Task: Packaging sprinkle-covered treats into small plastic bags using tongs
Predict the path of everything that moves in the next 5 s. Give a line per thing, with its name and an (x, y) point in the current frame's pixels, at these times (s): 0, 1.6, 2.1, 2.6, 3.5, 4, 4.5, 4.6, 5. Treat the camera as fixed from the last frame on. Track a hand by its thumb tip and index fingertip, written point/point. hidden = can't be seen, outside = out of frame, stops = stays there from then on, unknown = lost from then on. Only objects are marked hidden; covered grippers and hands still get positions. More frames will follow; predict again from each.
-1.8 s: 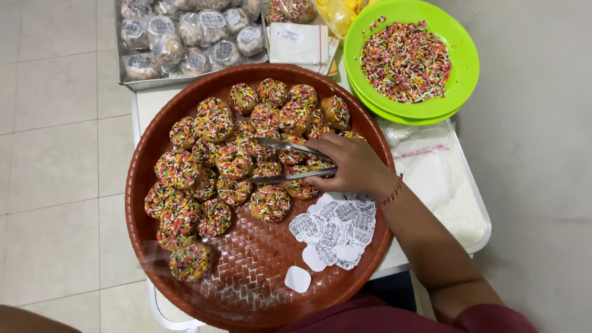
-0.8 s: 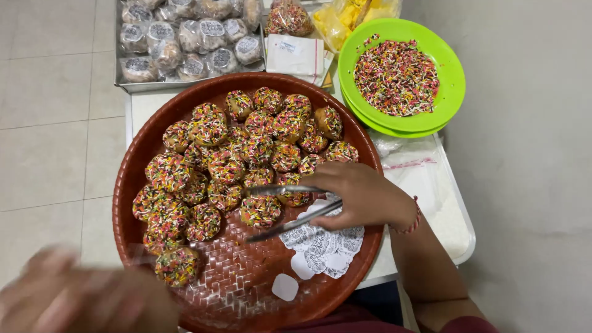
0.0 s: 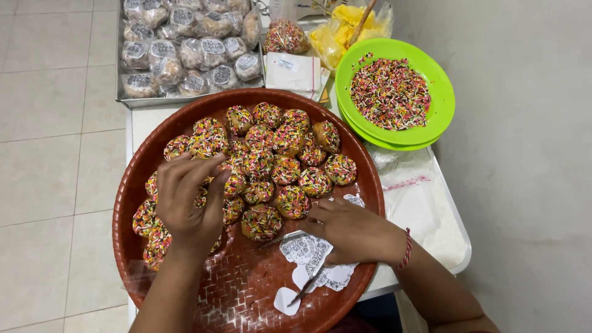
metal tongs: (310, 254) (298, 276) stops
small clear plastic bag: (409, 203) (409, 203) (409, 203) (409, 203) (403, 220) (406, 219) (290, 204) (289, 199) (279, 194)
left hand: (226, 169)/(221, 156) (404, 257)/(409, 250) (406, 273)/(409, 273) (389, 293)/(388, 273) (306, 221)/(305, 220) (308, 221)/(304, 212) (285, 203)/(296, 181) (280, 199)/(293, 180) (268, 188)/(278, 175)

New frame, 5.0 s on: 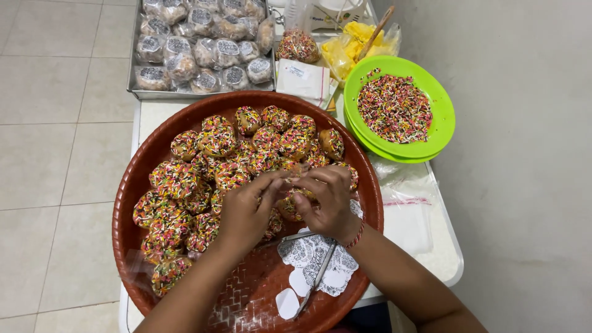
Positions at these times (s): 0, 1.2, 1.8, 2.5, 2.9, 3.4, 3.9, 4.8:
small clear plastic bag: (290, 190) (279, 185) (282, 181) (282, 176) (285, 167) (307, 184) (293, 194) (265, 181)
left hand: (278, 184)/(289, 172) (263, 178)/(273, 163) (282, 184)/(282, 165) (302, 200)/(310, 180) (309, 205)/(317, 185) (309, 219)/(272, 163) (272, 179)/(261, 149) (247, 167)/(227, 148)
right hand: (296, 195)/(295, 181) (286, 202)/(283, 195) (288, 196)/(284, 190) (285, 207)/(288, 190) (287, 208)/(288, 193) (289, 202)/(281, 173) (280, 222)/(274, 188) (283, 219)/(276, 191)

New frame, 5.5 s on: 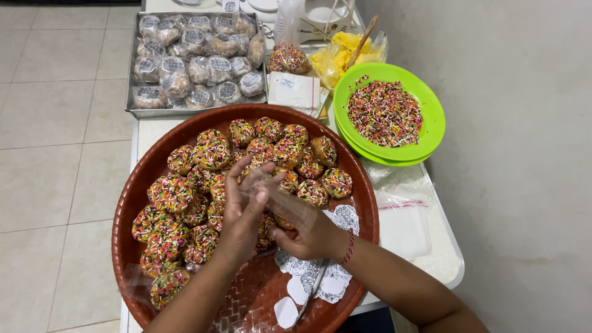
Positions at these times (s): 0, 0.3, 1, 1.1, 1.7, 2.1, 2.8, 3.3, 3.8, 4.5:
metal tongs: (317, 276) (317, 276) (317, 276) (317, 276) (308, 259) (306, 260) (304, 264) (302, 268) (301, 252) (312, 192)
small clear plastic bag: (278, 200) (267, 198) (239, 185) (239, 186) (230, 182) (230, 183) (230, 183) (229, 182) (206, 179) (191, 181)
left hand: (265, 192)/(249, 156) (247, 182)/(245, 163) (211, 174)/(210, 170) (212, 175)/(210, 170) (195, 177)/(196, 170) (196, 178)/(197, 170) (194, 178)/(197, 171) (193, 178)/(196, 171) (165, 179)/(169, 171) (146, 181)/(150, 171)
right hand: (271, 229)/(257, 190) (272, 228)/(251, 205) (423, 200)/(404, 187) (430, 207)/(415, 195) (334, 276)/(299, 246) (328, 280)/(292, 244) (324, 275)/(295, 248) (316, 293)/(284, 252) (312, 268)/(296, 228) (326, 217)/(331, 183)

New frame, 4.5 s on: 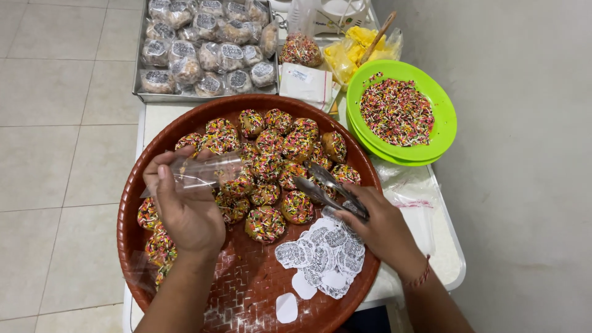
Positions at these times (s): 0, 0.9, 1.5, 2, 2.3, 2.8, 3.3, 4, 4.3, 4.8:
metal tongs: (331, 191) (301, 179) (304, 180) (313, 180) (310, 187) (308, 190) (311, 194) (312, 194) (312, 194) (307, 191)
small clear plastic bag: (205, 173) (212, 171) (215, 169) (218, 169) (234, 174) (235, 176) (232, 176) (237, 181) (240, 180) (247, 179)
sprinkle-covered treat: (266, 166) (266, 166) (268, 166) (269, 162) (262, 173) (258, 178) stops
left hand: (161, 171)/(164, 161) (164, 166)/(185, 150) (167, 165)/(187, 150) (174, 164)/(179, 152) (196, 169)/(191, 153) (202, 172)/(191, 155) (196, 177)/(182, 158) (201, 178)/(188, 157) (204, 179)/(192, 157) (224, 179)/(211, 155)
right hand: (337, 216)/(343, 182) (308, 196)/(316, 167) (309, 197)/(317, 170) (317, 199)/(322, 167) (317, 205)/(317, 175) (317, 208)/(316, 180) stops

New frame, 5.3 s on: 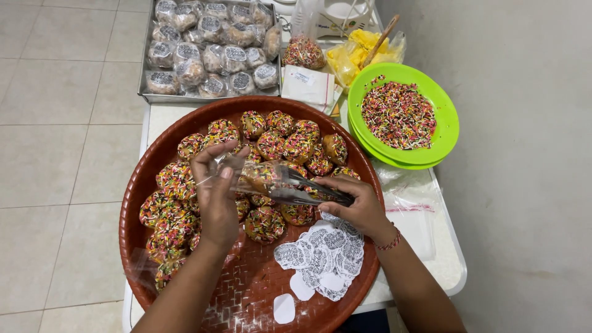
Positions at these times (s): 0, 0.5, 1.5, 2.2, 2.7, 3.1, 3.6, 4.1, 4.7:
small clear plastic bag: (250, 176) (253, 178) (252, 169) (252, 164) (252, 166) (249, 163) (252, 162) (261, 166) (264, 168)
sprinkle-covered treat: (263, 177) (263, 179) (263, 170) (258, 166) (258, 167) (252, 162) stops
left hand: (229, 172)/(220, 149) (237, 171)/(227, 146) (246, 162)/(231, 139) (269, 167)/(236, 146) (266, 166)/(229, 145) (254, 161)/(220, 144) (256, 160)/(227, 141) (264, 168)/(240, 150) (275, 173)/(250, 153)
right hand: (317, 207)/(316, 179) (315, 208)/(314, 179) (310, 204)/(317, 168) (308, 199)/(315, 165) (310, 199)/(316, 164) stops

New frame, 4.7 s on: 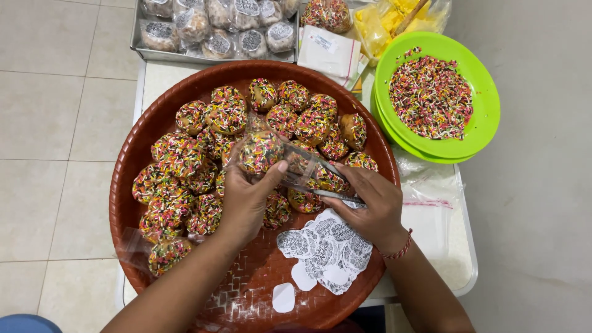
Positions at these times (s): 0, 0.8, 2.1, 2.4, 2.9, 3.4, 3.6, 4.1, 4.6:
small clear plastic bag: (273, 157) (284, 159) (165, 122) (114, 212) (179, 281) (186, 283) stops
sprinkle-covered treat: (260, 153) (269, 152) (169, 131) (128, 207) (187, 281) (195, 285) stops
left hand: (286, 166)/(257, 137) (210, 138)/(261, 143) (160, 134)/(159, 112) (134, 220)/(111, 180) (190, 294)/(164, 261) (205, 283)/(167, 260) (263, 276)/(244, 251) (284, 261)/(294, 245) (287, 250)/(294, 235)
right hand: (326, 196)/(335, 163) (334, 196)/(350, 162) (326, 191)/(339, 157) (322, 193)/(336, 159) (322, 195)/(335, 159) (322, 195)/(335, 160) (321, 200)/(327, 165) (316, 206)/(326, 163) (344, 197)/(340, 183)

